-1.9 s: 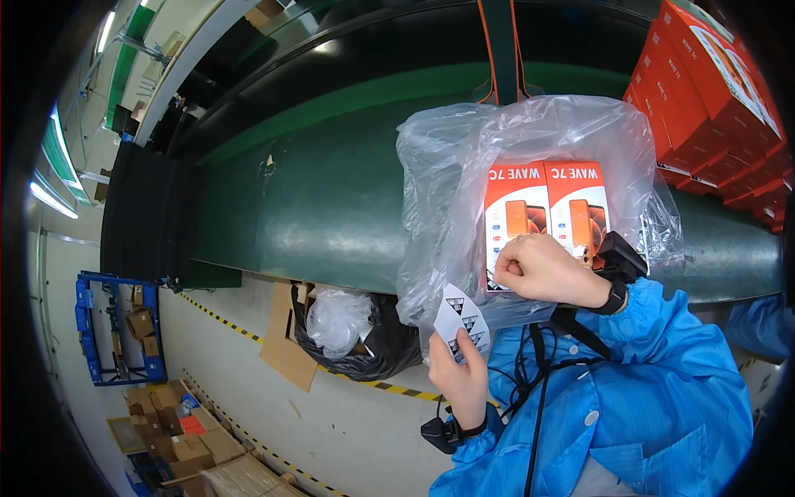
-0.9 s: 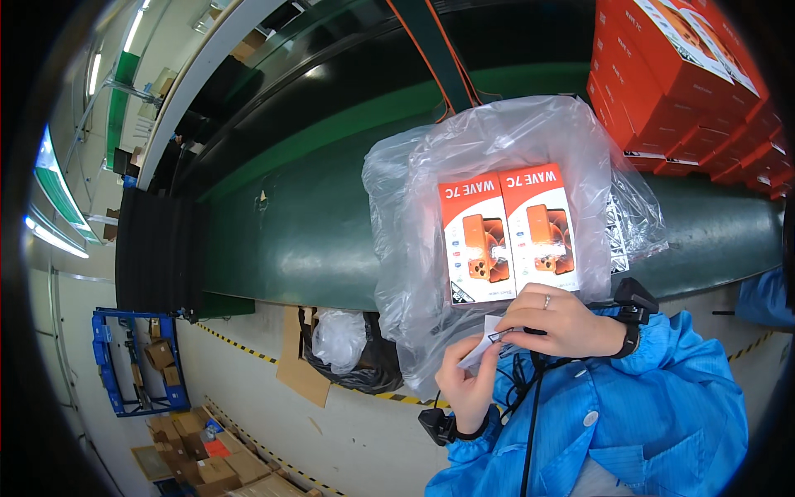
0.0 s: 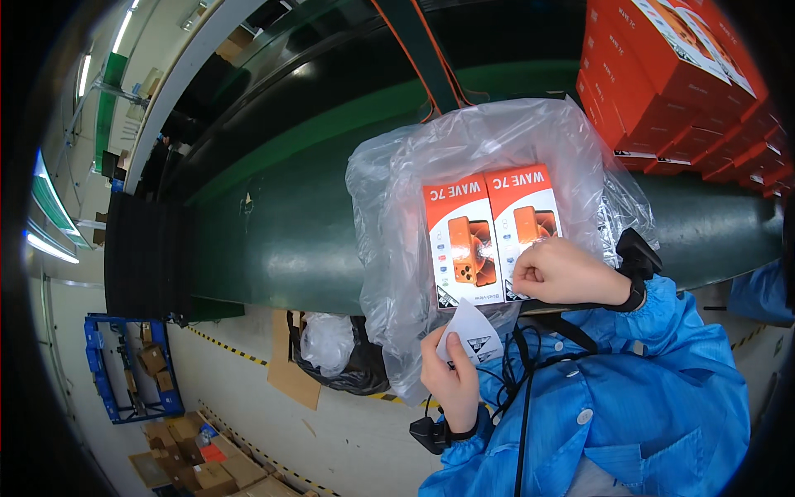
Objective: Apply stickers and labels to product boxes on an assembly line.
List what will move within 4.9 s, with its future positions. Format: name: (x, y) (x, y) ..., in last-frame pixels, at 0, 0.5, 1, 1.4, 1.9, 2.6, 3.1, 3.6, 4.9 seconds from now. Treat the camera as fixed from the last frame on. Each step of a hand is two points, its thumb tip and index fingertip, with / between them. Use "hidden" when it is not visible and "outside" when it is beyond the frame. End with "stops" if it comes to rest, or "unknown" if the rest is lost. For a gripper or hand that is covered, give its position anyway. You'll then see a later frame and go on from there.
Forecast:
pair of orange and white WAVE 7C boxes: (493, 237) (493, 237) (496, 237) (493, 251) (629, 87) (657, 1) stops
white sheet of triangular stickers: (471, 335) (469, 336) (465, 319) (461, 326) (661, 323) (699, 173) (689, 266) (626, 224) (578, 194)
large translucent plastic bag: (466, 236) (466, 236) (466, 236) (466, 236) (466, 236) (466, 236) (466, 236) (402, 218) (469, 419)
small black and white triangular sticker: (511, 291) (509, 294) (507, 292) (501, 304) (687, 215) (714, 45) (714, 45) (714, 45) hidden
left hand: (452, 335)/(448, 331) (451, 337)/(445, 334) (421, 304)/(427, 291) (424, 313)/(422, 294) (672, 274)/(576, 132) (698, 130)/(686, 105) (573, 313)/(545, 258) (447, 260)/(429, 233) (480, 427)/(470, 405)
right hand: (520, 288)/(526, 283) (517, 290)/(526, 281) (563, 299)/(571, 244) (546, 314)/(569, 257) unknown

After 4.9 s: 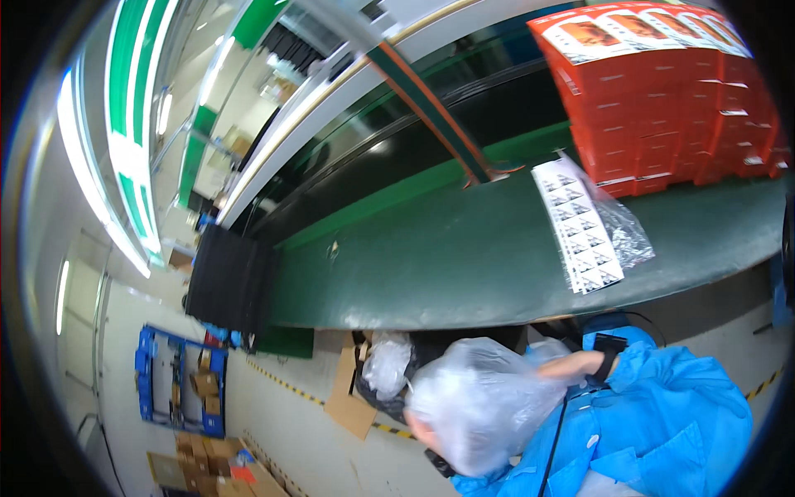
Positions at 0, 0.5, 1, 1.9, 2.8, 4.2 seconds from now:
large translucent plastic bag: (482, 400) (492, 414) (429, 435) (413, 358) (389, 358) (389, 358)
left hand: (487, 403)/(482, 385) (489, 409)/(478, 405) (447, 441)/(444, 436) (458, 365)/(459, 362) (450, 402)/(453, 400) (466, 254)/(474, 251)
right hand: (536, 378)/(528, 386) (472, 390)/(485, 387) (464, 442)/(454, 441) (433, 374)/(423, 371) (521, 345)/(514, 347) (664, 139)/(640, 136)

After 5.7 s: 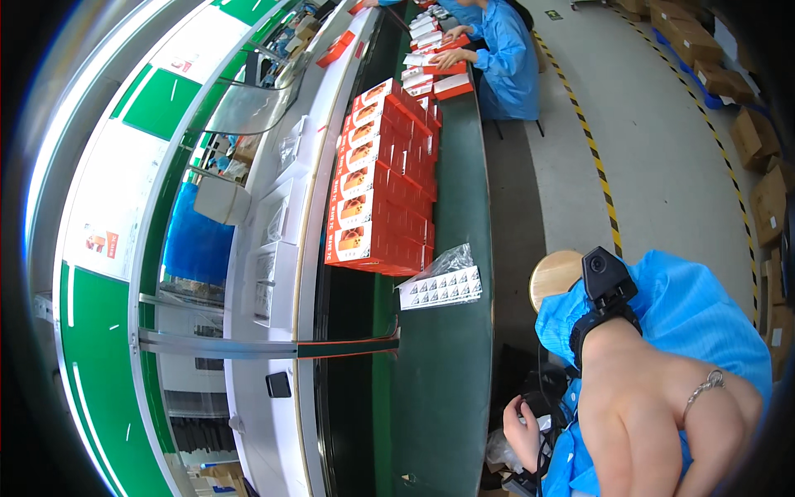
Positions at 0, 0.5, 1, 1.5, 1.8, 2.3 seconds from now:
left hand: (523, 404)/(518, 398) (562, 375)/(556, 371) (630, 390)/(623, 391) (731, 420)/(726, 426) unknown

